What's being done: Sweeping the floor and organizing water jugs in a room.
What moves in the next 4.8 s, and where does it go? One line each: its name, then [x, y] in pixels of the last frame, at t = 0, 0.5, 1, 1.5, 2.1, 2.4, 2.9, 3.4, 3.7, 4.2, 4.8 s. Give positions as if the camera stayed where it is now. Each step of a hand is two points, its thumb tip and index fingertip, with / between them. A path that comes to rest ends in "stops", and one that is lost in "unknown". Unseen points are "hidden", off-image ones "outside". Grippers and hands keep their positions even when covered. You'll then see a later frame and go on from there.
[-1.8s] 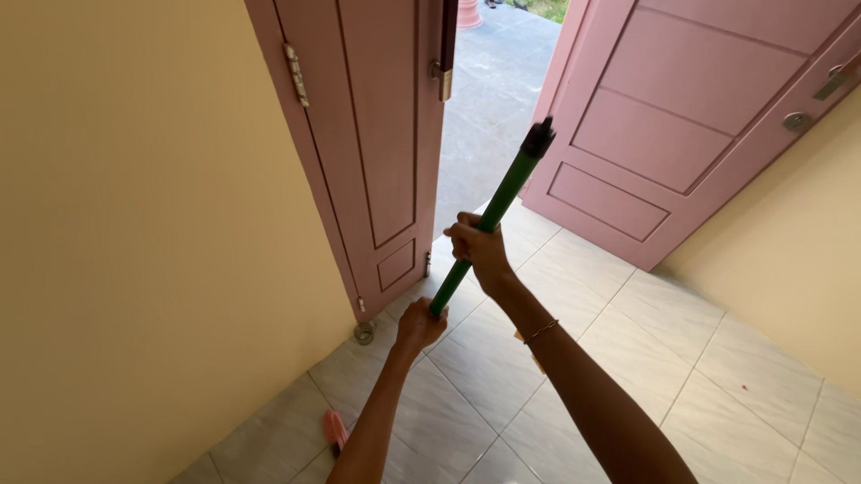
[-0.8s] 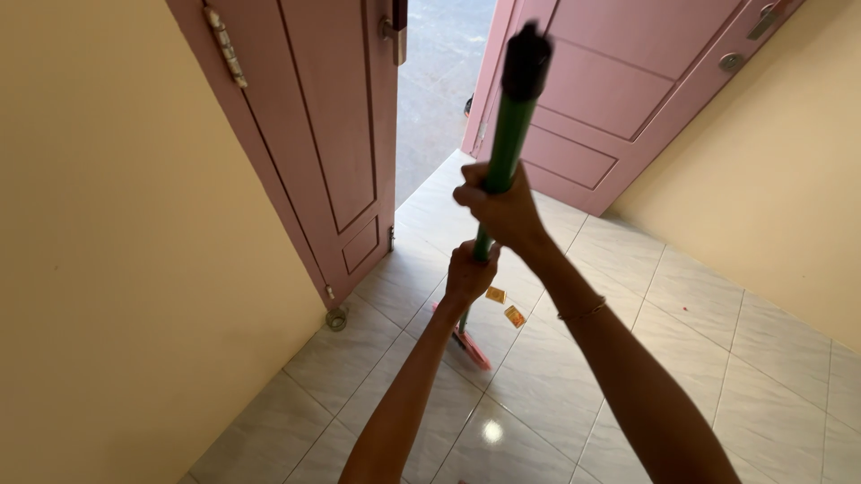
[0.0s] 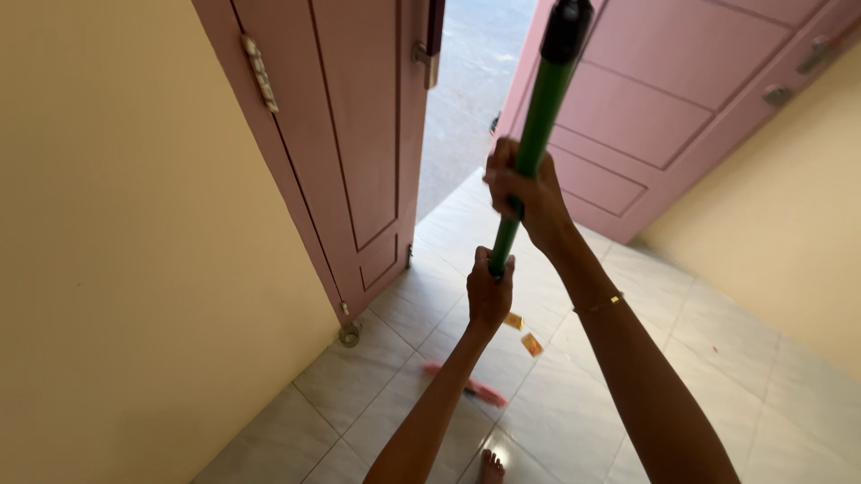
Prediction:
green-handled broom with pink head: [499, 261] [458, 191] [394, 168] [364, 148] [360, 148] [433, 352] stops
left hand: [515, 258]/[498, 264] [459, 190]/[449, 206] [405, 187]/[398, 190] [384, 170]/[377, 177] [382, 171]/[366, 176] [411, 156]/[369, 150] [563, 182]/[545, 172] [544, 262]/[539, 254] [529, 288]/[526, 282] [519, 312]/[517, 305] [512, 328]/[512, 311]
right hand: [485, 183]/[502, 187] [435, 86]/[451, 114] [352, 67]/[371, 92] [314, 51]/[337, 77] [331, 86]/[335, 78] [416, 106]/[415, 93] [601, 171]/[597, 167] [578, 280]/[577, 274] [563, 309]/[562, 306] [536, 336]/[544, 329] [528, 343]/[540, 332]

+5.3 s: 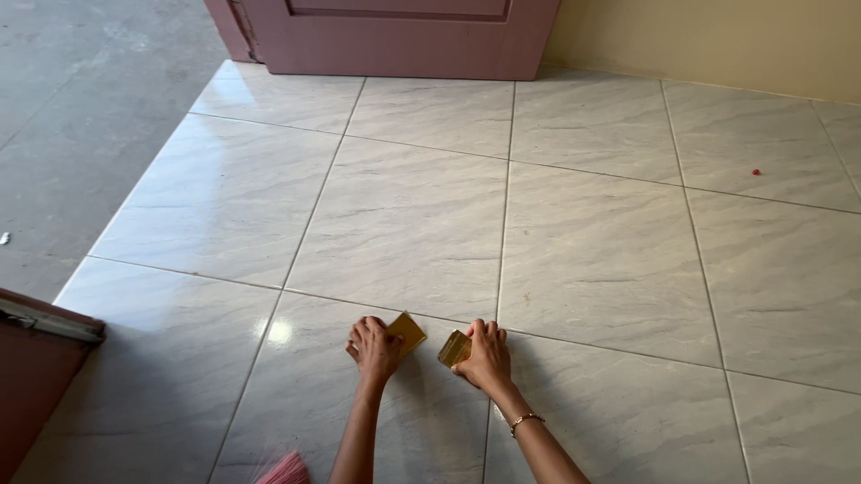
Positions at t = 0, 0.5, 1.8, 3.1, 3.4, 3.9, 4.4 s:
gold sachet: [405, 333] [386, 328] hidden hidden hidden outside hidden
gold sachet with red print: [456, 350] [417, 345] outside outside outside outside outside
left hand: [401, 340]/[376, 323] [381, 310]/[377, 312] outside outside outside outside outside
right hand: [453, 369]/[469, 333] [427, 318]/[424, 318] outside outside outside outside outside

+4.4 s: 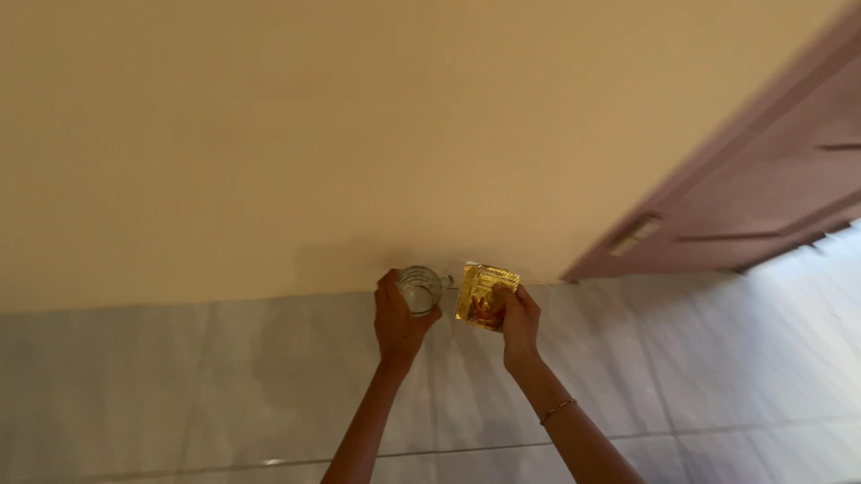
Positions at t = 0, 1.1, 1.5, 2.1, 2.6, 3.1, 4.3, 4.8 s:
gold sachet: [467, 289] [297, 322] hidden hidden hidden hidden hidden hidden
gold sachet with red print: [490, 296] [301, 326] [289, 325] [260, 342] stops
clear glass mug: [418, 290] [147, 332] [131, 337] [25, 398] stops
left hand: [440, 312]/[398, 270] [259, 324]/[198, 319] [260, 323]/[189, 323] [333, 316]/[288, 304] [643, 377]/[610, 314] outside/[802, 424] unknown
right hand: [500, 288]/[494, 287] [327, 320]/[332, 312] [319, 325]/[330, 305] [395, 310]/[390, 306] [670, 344]/[690, 320] outside unknown

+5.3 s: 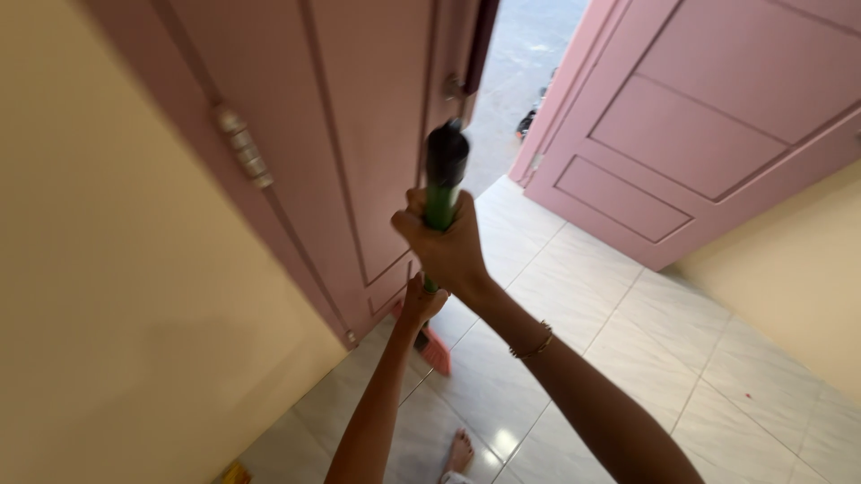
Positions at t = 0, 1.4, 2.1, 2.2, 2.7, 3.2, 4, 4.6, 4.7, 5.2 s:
green-handled broom with pink head: [430, 280] [477, 212] [433, 212] [441, 207] [485, 248] [556, 291] outside [635, 360] [643, 352] outside
left hand: [446, 285]/[443, 278] [490, 226]/[482, 234] [465, 206]/[448, 216] [465, 206]/[451, 214] [492, 266]/[501, 264] [529, 295]/[527, 285] outside [625, 366]/[615, 362] [634, 361]/[628, 357] outside
right hand: [403, 216]/[437, 234] [460, 107]/[482, 112] [426, 179]/[447, 168] [431, 177]/[447, 167] [503, 154]/[509, 156] [605, 269]/[618, 274] outside [770, 353]/[787, 387] [796, 342]/[804, 374] unknown

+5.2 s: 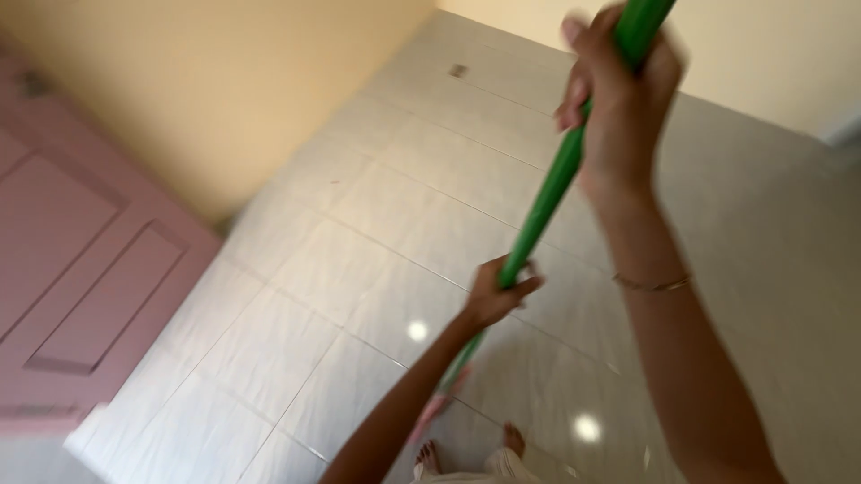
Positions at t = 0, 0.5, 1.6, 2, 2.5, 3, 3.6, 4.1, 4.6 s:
green-handled broom with pink head: [514, 266] [537, 277] [795, 222] [724, 204] [644, 165] [843, 128] [745, 111] [727, 104] outside
left hand: [542, 280]/[533, 274] [546, 299]/[545, 295] [774, 265]/[765, 262] [686, 241]/[682, 239] [610, 200]/[607, 194] [836, 179]/[825, 179] [699, 167]/[705, 161] [676, 147]/[680, 142] outside
right hand: [578, 23]/[590, 57] [573, 168]/[579, 194] outside [857, 83]/outside [767, 71]/[769, 85] outside outside outside outside

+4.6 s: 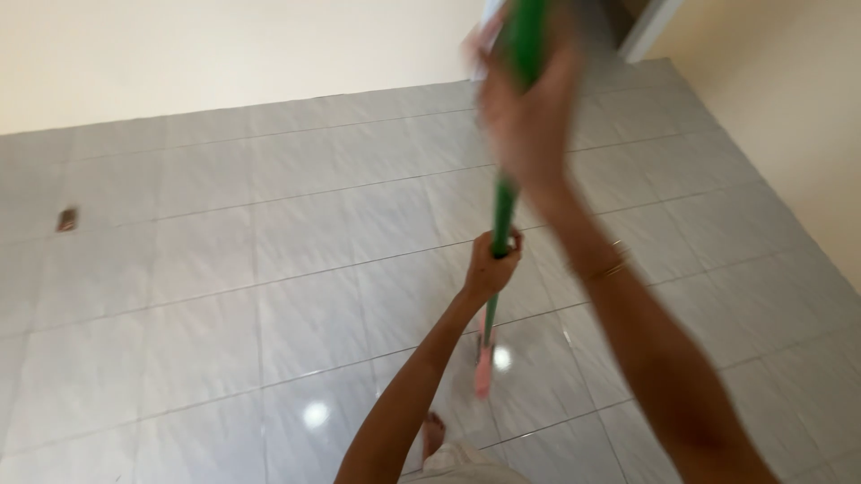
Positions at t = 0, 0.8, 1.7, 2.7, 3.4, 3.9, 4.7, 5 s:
green-handled broom with pink head: [500, 242] [414, 235] [417, 55] [329, 77] [427, 8] [486, 5] outside outside
left hand: [518, 250]/[519, 245] [415, 252]/[413, 253] [444, 96]/[440, 101] [348, 120]/[344, 125] [433, 59]/[428, 65] [494, 58]/[490, 57] [423, 12]/[421, 16] outside
right hand: [485, 48]/[491, 41] [440, 123]/[451, 109] outside outside outside outside outside outside

